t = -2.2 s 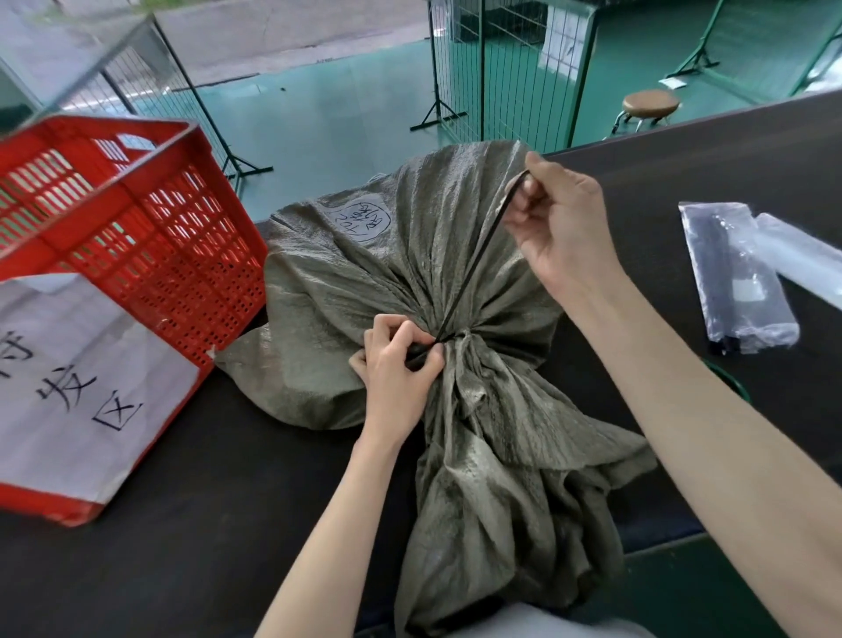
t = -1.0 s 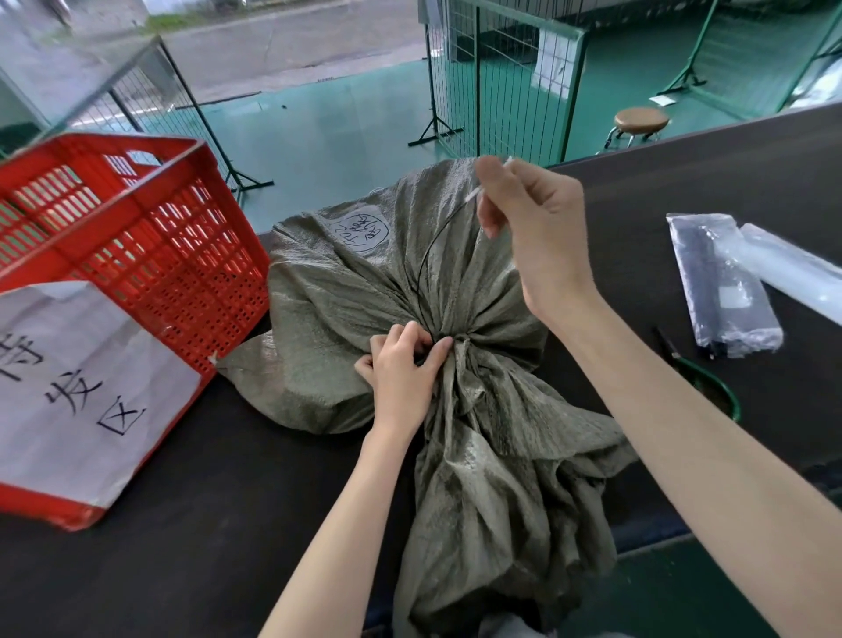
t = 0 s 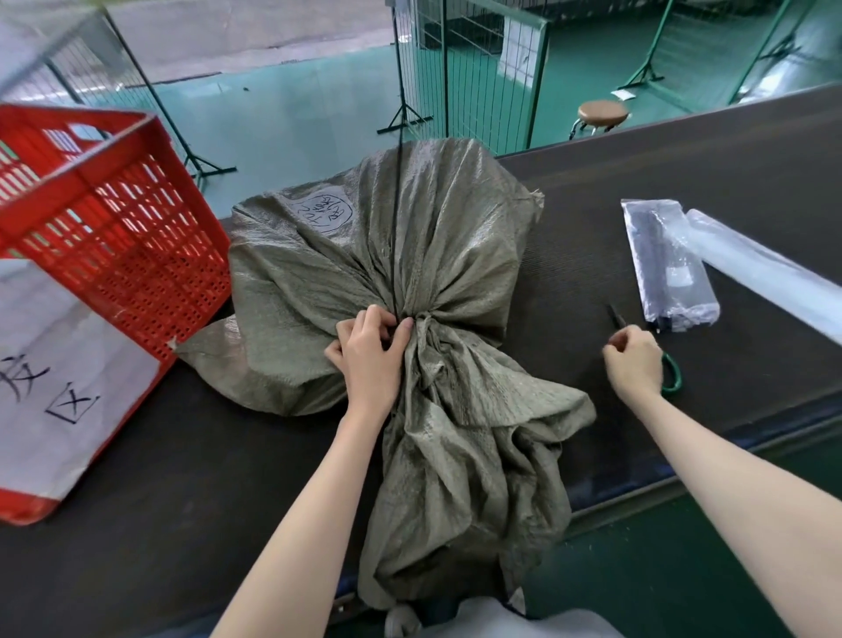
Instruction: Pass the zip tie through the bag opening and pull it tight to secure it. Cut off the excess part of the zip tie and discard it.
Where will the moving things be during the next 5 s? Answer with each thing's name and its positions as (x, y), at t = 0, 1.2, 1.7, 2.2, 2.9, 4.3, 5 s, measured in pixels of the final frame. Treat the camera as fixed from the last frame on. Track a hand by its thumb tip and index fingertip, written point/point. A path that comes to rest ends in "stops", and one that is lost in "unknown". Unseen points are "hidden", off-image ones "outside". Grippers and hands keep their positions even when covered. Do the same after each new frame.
black zip tie: (397, 217) (369, 256) (288, 317) (272, 334) (274, 328) (292, 378) (340, 363)
green-handled scissors: (647, 353) (602, 340) (519, 286) (420, 375) (450, 391) (445, 388) (539, 321)
left hand: (406, 317)/(394, 329) (397, 314)/(393, 330) (370, 310)/(380, 324) (323, 320)/(337, 341) (322, 310)/(340, 327) (340, 350)/(354, 368) (375, 338)/(394, 351)
right hand: (610, 350)/(611, 347) (584, 353)/(607, 337) (488, 302)/(504, 271) (416, 367)/(393, 358) (468, 344)/(408, 398) (438, 370)/(415, 391) (536, 305)/(504, 307)

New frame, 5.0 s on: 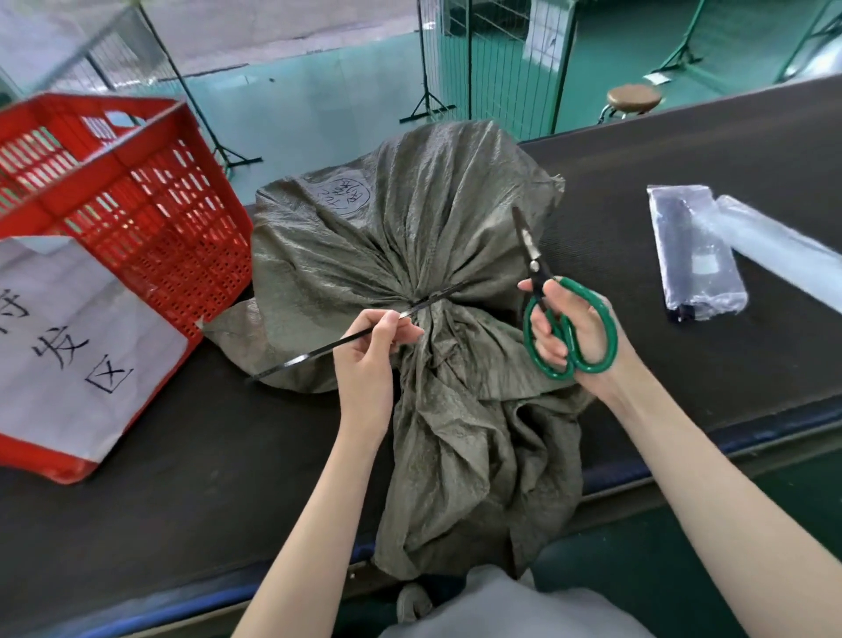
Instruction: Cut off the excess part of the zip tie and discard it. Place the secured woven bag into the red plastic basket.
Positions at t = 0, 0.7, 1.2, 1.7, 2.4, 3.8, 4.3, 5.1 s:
black zip tie: (355, 337) (435, 336) (444, 344) (383, 347) (216, 537) outside hidden hidden
green-handled scissors: (553, 300) (635, 350) stops
left hand: (390, 314)/(407, 326) (471, 324)/(483, 338) (485, 339)/(492, 343) (429, 350)/(441, 351) (159, 612)/(168, 600) outside (143, 515)/(155, 498) (325, 312)/(325, 292)
right hand: (548, 282)/(518, 286) (639, 366)/(653, 337) (628, 333)/(625, 320) (494, 367)/(485, 369) (284, 453)/(290, 461) outside (241, 468)/(232, 470) (478, 277)/(476, 261)

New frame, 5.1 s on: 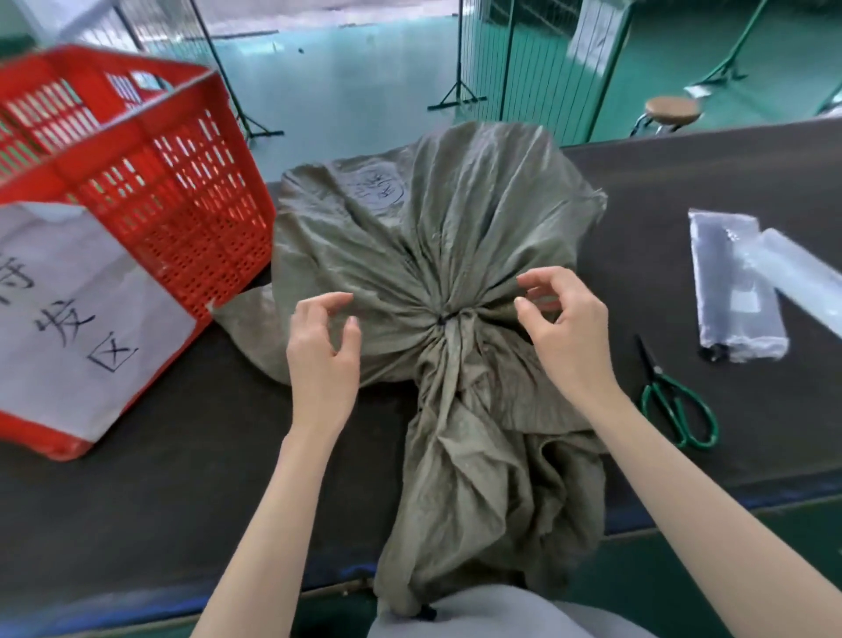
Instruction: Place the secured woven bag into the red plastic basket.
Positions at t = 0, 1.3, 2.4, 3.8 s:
gray-green woven bag: (450, 318) (460, 342) (233, 266) outside
left hand: (349, 318)/(351, 297) (325, 318)/(322, 305) outside outside
right hand: (519, 300)/(519, 282) (565, 276)/(546, 273) (425, 179)/(413, 134) outside

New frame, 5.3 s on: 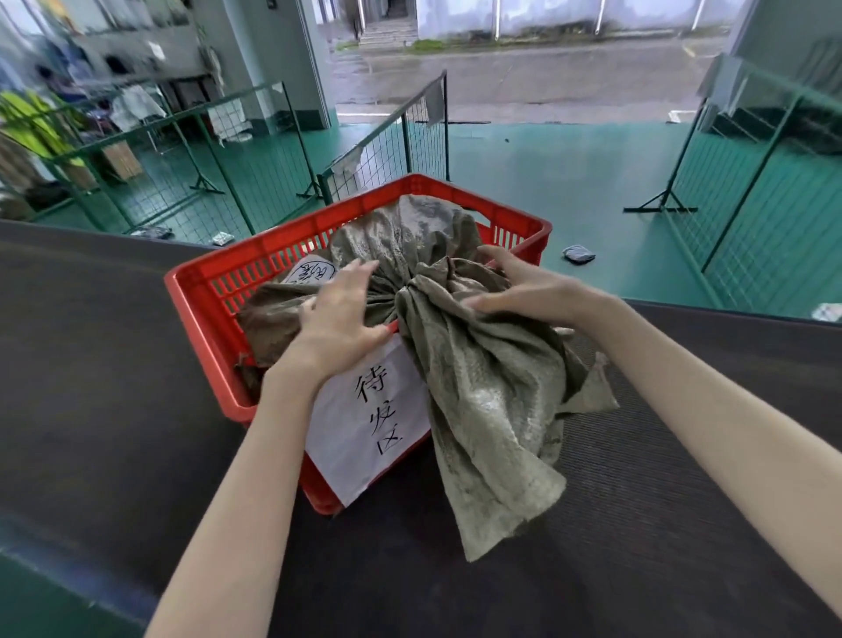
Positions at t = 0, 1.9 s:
left hand: (389, 327)/(377, 256) (390, 288)/(397, 294)
right hand: (460, 304)/(475, 248) (450, 277)/(441, 261)

